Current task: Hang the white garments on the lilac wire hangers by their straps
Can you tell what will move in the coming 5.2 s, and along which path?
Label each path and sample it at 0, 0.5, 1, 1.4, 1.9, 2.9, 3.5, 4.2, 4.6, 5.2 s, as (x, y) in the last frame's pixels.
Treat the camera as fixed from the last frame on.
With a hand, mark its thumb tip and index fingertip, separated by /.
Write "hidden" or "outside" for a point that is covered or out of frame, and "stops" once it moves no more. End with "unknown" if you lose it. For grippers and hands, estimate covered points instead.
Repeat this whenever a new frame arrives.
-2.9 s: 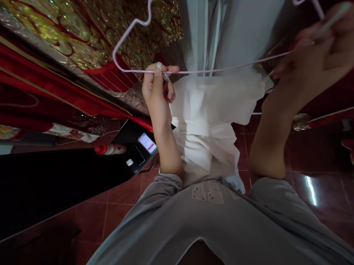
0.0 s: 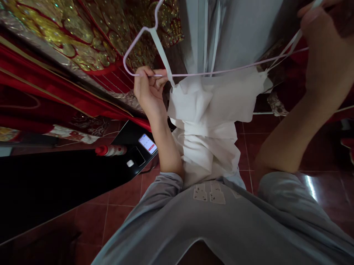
lilac wire hanger: (218, 72) (217, 73) (219, 72) (217, 75) (227, 74) (219, 74) (219, 75) (218, 77) (222, 76) (220, 74)
left hand: (138, 71)/(148, 78) (144, 70)/(153, 78) (146, 72)/(155, 80) (163, 74)/(172, 77) (114, 59)/(117, 5) (166, 73)/(183, 73) (169, 74)/(184, 75) (168, 73)/(182, 76) (171, 73)/(185, 75) (153, 79)/(163, 71)

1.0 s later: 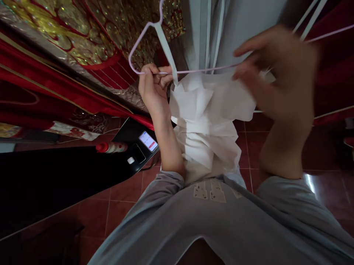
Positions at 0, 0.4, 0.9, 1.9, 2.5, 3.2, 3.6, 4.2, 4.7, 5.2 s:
lilac wire hanger: (221, 68) (218, 70) (230, 69) (222, 69) (221, 71) (220, 72) (224, 72) (222, 69) (222, 73) (225, 73)
left hand: (145, 67)/(155, 75) (163, 69)/(172, 72) (112, 53)/outside (166, 68)/(184, 68) (169, 70)/(184, 70) (168, 68)/(182, 71) (171, 68)/(185, 71) (153, 74)/(163, 66) (147, 85)/(126, 58) (153, 63)/(137, 33)

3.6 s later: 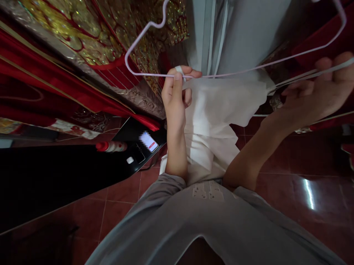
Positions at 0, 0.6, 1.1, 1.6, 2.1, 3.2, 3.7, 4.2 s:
left hand: (176, 70)/(190, 73) (157, 75)/(168, 68) (152, 86)/(133, 59) (158, 65)/(146, 36) (148, 30)/(149, 33) (138, 64)/(151, 70) (140, 65)/(153, 71) (143, 67)/(154, 73)
right hand: (342, 71)/(333, 56) (243, 66)/(235, 65) (244, 71)/(237, 68) (243, 74)/(237, 69) (240, 76)/(235, 70) (340, 40)/outside unknown

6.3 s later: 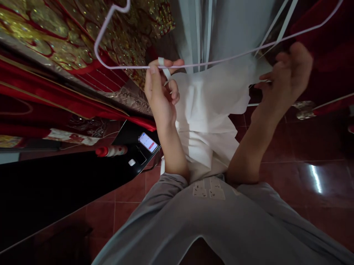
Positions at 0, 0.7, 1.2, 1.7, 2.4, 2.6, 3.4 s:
lilac wire hanger: (210, 63) (209, 64) (204, 68) (211, 63) (223, 63) (220, 65) (227, 64)
left hand: (148, 65)/(168, 70) (152, 65)/(169, 71) (146, 65)/(165, 72) (154, 62)/(169, 71) (130, 86)/(113, 65) (132, 74)/(124, 62) (127, 32)/(135, 41)
right hand: (275, 73)/(289, 51) (254, 79)/(259, 60) unknown

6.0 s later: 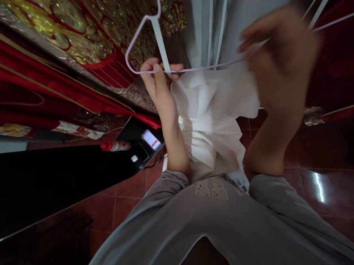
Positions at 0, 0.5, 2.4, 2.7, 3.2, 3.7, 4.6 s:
lilac wire hanger: (221, 66) (228, 65) (219, 66) (220, 65) (220, 67) (224, 65) (230, 68)
left hand: (149, 66)/(155, 66) (165, 69)/(171, 81) (171, 63)/(179, 70) (169, 63)/(182, 70) (170, 65)/(177, 72) (171, 66)/(184, 71) (123, 63)/(134, 48)

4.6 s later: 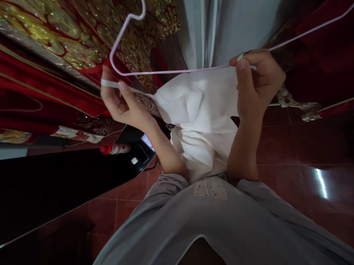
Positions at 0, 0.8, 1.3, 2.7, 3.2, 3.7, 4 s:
lilac wire hanger: (221, 67) (235, 64) (230, 65) (220, 64) (219, 62) (223, 60) (213, 66)
white strappy dress: (202, 122) (207, 123) (204, 123) (206, 118) (208, 117) (206, 119) (202, 120)
left hand: (117, 66)/(128, 51) outside/(143, 39) (91, 15)/(72, 8) (155, 64)/(170, 78) (158, 62)/(173, 76) (158, 62)/(175, 76) (142, 64)/(159, 67)

